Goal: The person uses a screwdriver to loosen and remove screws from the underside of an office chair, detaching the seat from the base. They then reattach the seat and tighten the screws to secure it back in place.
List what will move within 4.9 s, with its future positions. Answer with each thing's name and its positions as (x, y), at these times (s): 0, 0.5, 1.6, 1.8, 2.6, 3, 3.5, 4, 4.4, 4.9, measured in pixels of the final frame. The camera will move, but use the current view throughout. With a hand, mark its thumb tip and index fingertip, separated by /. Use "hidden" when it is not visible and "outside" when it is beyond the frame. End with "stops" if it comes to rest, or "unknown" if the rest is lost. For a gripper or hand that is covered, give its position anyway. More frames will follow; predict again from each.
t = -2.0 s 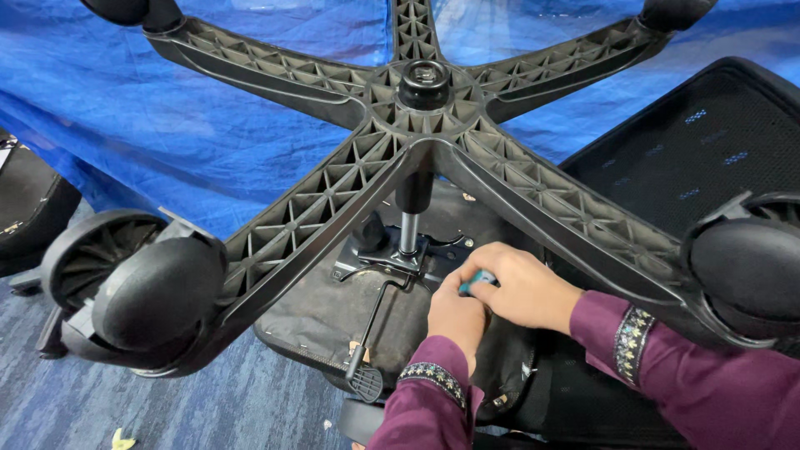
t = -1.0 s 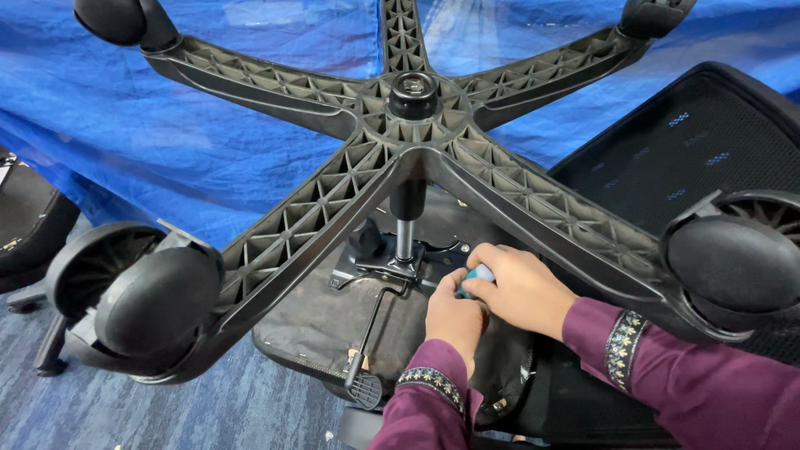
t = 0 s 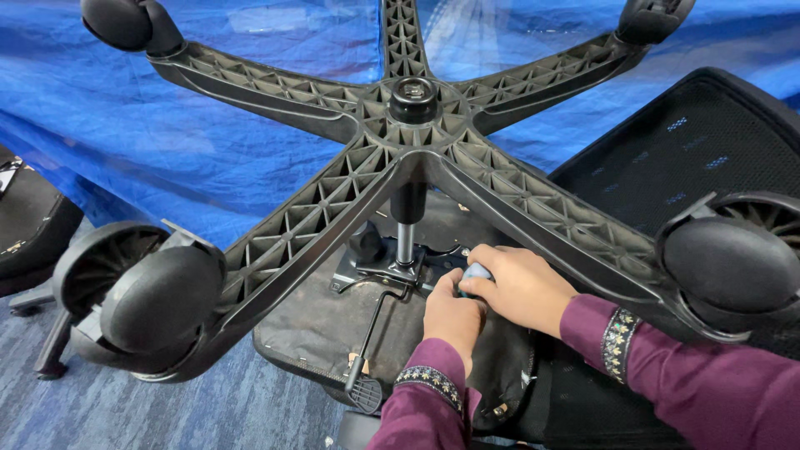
right hand: (468, 281)/(472, 261) (469, 286)/(464, 257) (467, 291)/(462, 274) (464, 284)/(469, 261) (464, 290)/(463, 265) (464, 293)/(455, 266) (466, 296)/(466, 275) (470, 296)/(470, 278) (474, 291)/(473, 273) (478, 289)/(461, 274)

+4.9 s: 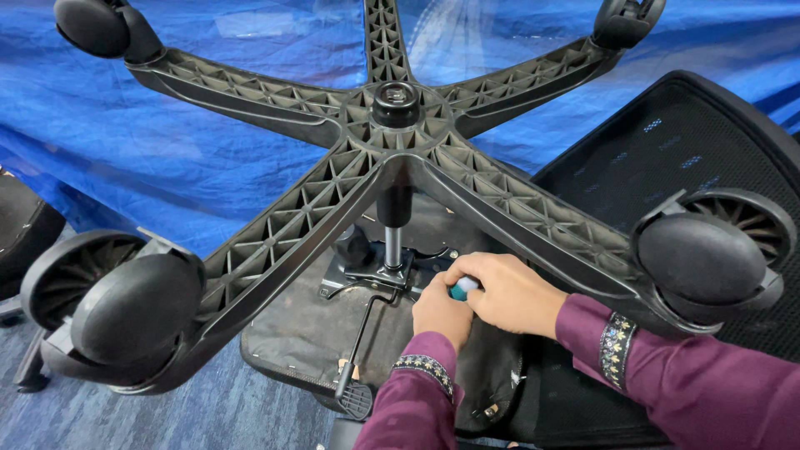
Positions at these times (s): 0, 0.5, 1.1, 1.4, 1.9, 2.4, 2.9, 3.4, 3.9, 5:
left hand: (470, 296)/(456, 275) (471, 295)/(453, 277) (472, 298)/(454, 277) (465, 290)/(453, 275) (477, 302)/(458, 276) (474, 303)/(454, 287) (442, 329)/(424, 305) (458, 303)/(446, 270) (464, 300)/(453, 281) (456, 296)/(447, 286)
right hand: (465, 291)/(449, 278) (461, 294)/(446, 277) (458, 290)/(460, 266) (456, 289)/(456, 268) (463, 295)/(457, 285) (464, 299)/(455, 284) (471, 284)/(460, 259) (461, 301)/(449, 270) (461, 297)/(452, 271) (450, 292)/(454, 275)

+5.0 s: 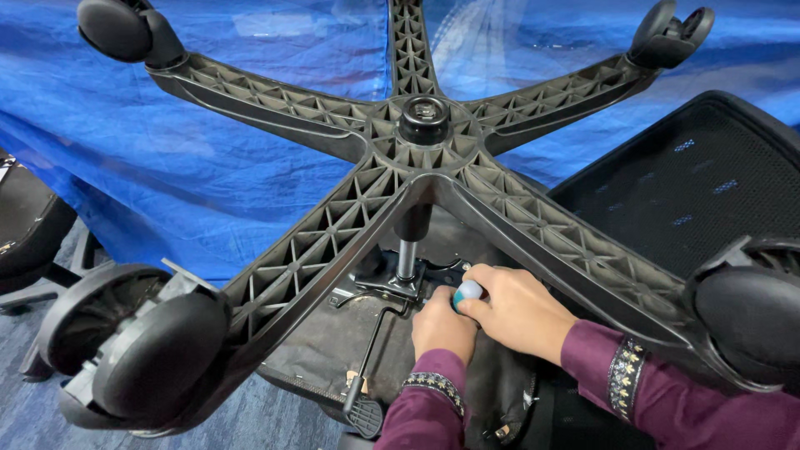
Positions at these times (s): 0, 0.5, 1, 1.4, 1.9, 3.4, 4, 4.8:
teal and grey screwdriver: (465, 296) (472, 302) (481, 310) (480, 306) (476, 309) (473, 316) (478, 308) (476, 302)
left hand: (469, 308)/(460, 297) (479, 309)/(469, 295) (491, 319)/(475, 302) (481, 320)/(470, 309) (475, 315)/(466, 306) (482, 316)/(471, 297) (478, 311)/(472, 300) (481, 313)/(470, 294)
right hand: (465, 305)/(469, 288) (474, 309)/(469, 296) (486, 314)/(473, 303) (483, 318)/(483, 299) (481, 319)/(473, 307) (478, 316)/(471, 308) (484, 313)/(475, 294) (481, 313)/(479, 293)

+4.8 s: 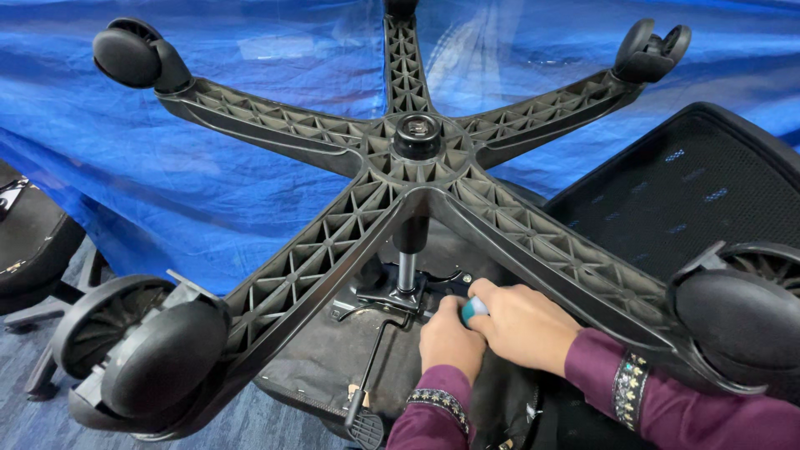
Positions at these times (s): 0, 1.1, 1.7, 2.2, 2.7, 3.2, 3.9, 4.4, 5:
left hand: (477, 322)/(466, 303) (481, 325)/(466, 308) (484, 330)/(461, 310) (476, 328)/(451, 309) (470, 325)/(446, 311) (477, 316)/(449, 305) (484, 332)/(465, 302) (477, 327)/(460, 309) (485, 330)/(463, 302)
right hand: (475, 322)/(474, 303) (470, 320)/(461, 297) (469, 319)/(462, 302) (476, 321)/(463, 295) (472, 326)/(463, 289) (467, 317)/(461, 291) (476, 314)/(462, 298) stops

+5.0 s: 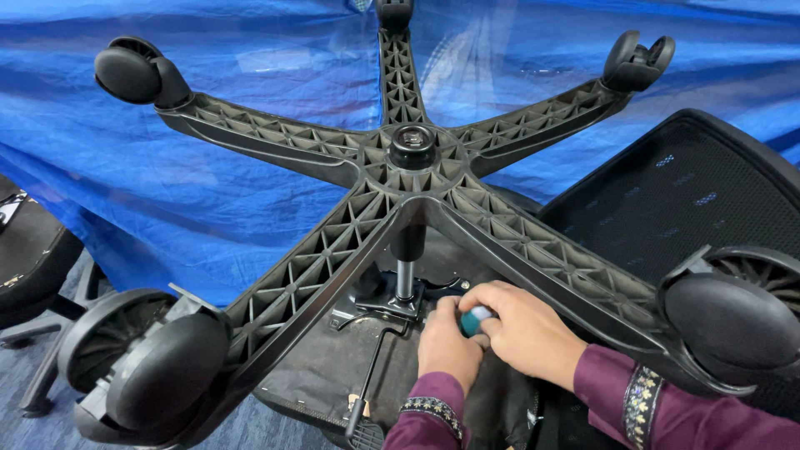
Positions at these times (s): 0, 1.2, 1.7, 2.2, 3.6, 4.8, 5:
left hand: (483, 335)/(461, 308) (472, 331)/(451, 315) (481, 328)/(458, 308) (484, 341)/(469, 322) (472, 334)/(460, 320) (478, 336)/(468, 321) (470, 333)/(458, 323)
right hand: (479, 319)/(464, 308) (465, 321)/(462, 299) (473, 321)/(458, 305) (484, 335)/(471, 321) (473, 323)/(466, 305) (479, 329)/(465, 319) (473, 327)/(467, 307)

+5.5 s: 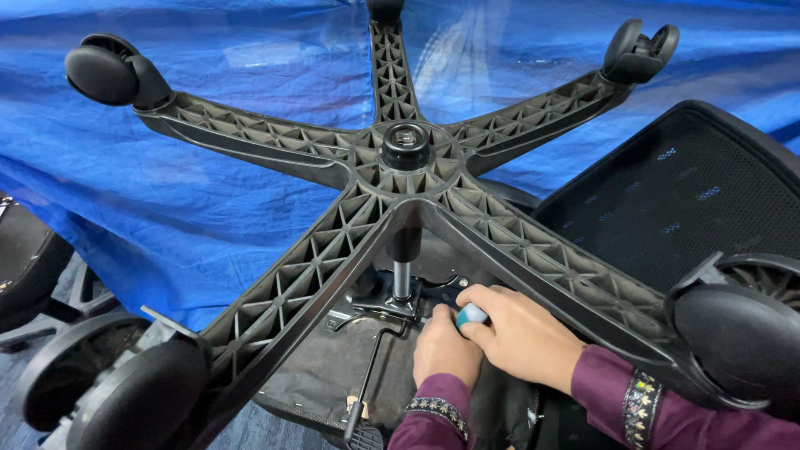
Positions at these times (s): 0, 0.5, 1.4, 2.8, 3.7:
teal and grey screwdriver: (469, 318) (471, 320) (472, 324) (466, 331) (477, 376)
left hand: (475, 328)/(458, 320) (484, 328)/(464, 318) (484, 333)/(461, 316) (479, 358)/(448, 333) (445, 416)/(427, 383)
right hand: (470, 329)/(460, 305) (472, 332)/(462, 313) (480, 331)/(461, 314) (467, 338)/(459, 316) (518, 383)/(508, 364)

